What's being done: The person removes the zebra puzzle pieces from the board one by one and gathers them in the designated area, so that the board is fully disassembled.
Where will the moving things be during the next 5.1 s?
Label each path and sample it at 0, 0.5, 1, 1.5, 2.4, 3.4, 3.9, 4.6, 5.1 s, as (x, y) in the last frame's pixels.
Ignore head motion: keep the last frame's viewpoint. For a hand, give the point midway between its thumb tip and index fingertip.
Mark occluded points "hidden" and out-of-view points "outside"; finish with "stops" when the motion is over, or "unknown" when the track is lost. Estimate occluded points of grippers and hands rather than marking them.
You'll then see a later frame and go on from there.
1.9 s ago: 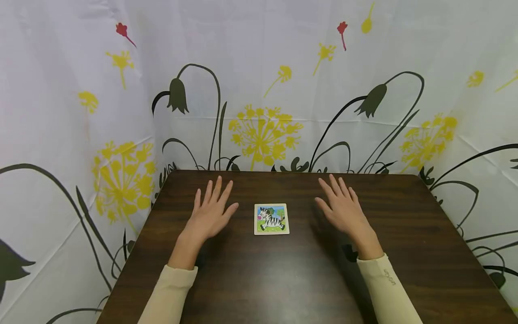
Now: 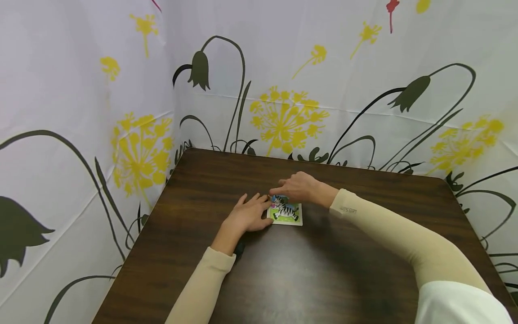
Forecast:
blue puzzle piece with zebra head: (275, 200) (275, 198) (278, 198) (277, 198) (315, 199) stops
right hand: (269, 198) (265, 199) (265, 199) (265, 198) (304, 199) (286, 197) (268, 200) stops

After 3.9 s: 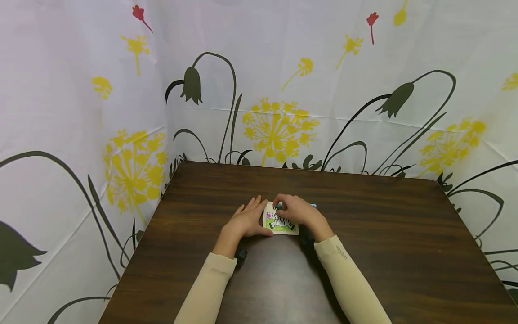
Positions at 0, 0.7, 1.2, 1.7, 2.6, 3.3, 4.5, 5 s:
blue puzzle piece with dark treetop: (280, 206) (279, 206) (279, 206) (279, 205) (281, 205) (284, 206) hidden (328, 211)
right hand: (265, 209) (264, 209) (265, 207) (265, 205) (266, 206) (271, 200) (293, 207) (276, 213)

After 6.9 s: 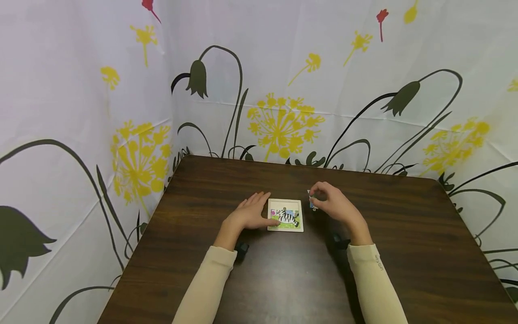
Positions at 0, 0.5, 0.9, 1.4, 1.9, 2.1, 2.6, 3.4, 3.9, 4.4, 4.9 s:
blue and green corner puzzle piece: (312, 202) (347, 207) stops
puzzle piece with pink zebra muzzle: (274, 213) (274, 213) (274, 213) (274, 213) (274, 213) (275, 213) (274, 212) (290, 207) (314, 218) hidden hidden
right hand: (300, 197) (333, 206) (331, 208) (289, 210) (263, 213) (262, 213) (263, 214) (276, 206) (301, 218) (295, 212) (273, 213)

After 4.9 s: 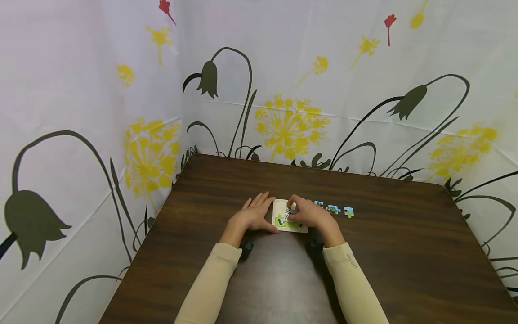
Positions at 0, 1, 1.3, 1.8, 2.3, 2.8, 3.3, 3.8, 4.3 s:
black and white striped puzzle piece: (289, 214) (290, 212) (292, 211) (326, 208) (337, 220) stops
right hand: (277, 212) (276, 214) (278, 210) (308, 207) (323, 221) (324, 211) (290, 213) (285, 215) (288, 211)

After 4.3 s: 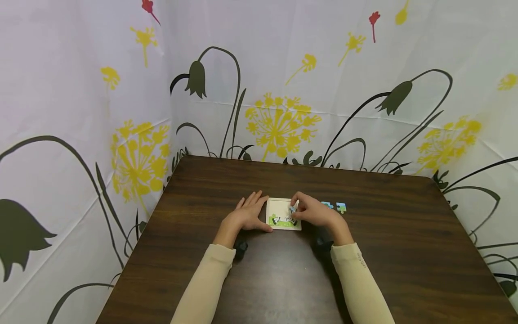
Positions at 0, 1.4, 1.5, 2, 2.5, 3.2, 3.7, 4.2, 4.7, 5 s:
puzzle piece with zebra rump: (294, 209) (343, 220) stops
green corner puzzle piece with front hoof: (274, 221) (274, 221) (274, 221) (274, 221) (274, 220) (274, 219) (274, 221) (305, 224) (316, 229) (316, 230)
right hand: (281, 209) (332, 217) (331, 215) (278, 217) (264, 218) (265, 216) (266, 214) (297, 217) (307, 218) (304, 216)

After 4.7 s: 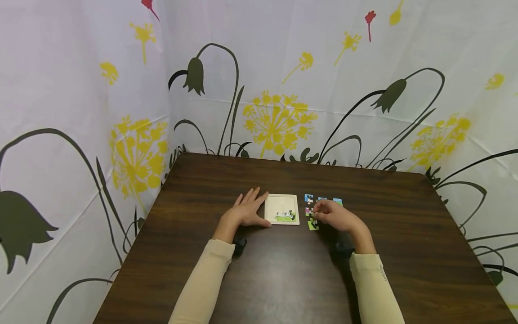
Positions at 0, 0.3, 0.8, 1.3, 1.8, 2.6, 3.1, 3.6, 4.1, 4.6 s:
green edge puzzle piece with zebra belly: (282, 217) (282, 217) (282, 217) (280, 217) (281, 217) (323, 224) (328, 226) hidden hidden hidden
right hand: (304, 214) (302, 211) (275, 217) (273, 215) (276, 212) (316, 220) (319, 217) (291, 214) (281, 213) (290, 211)

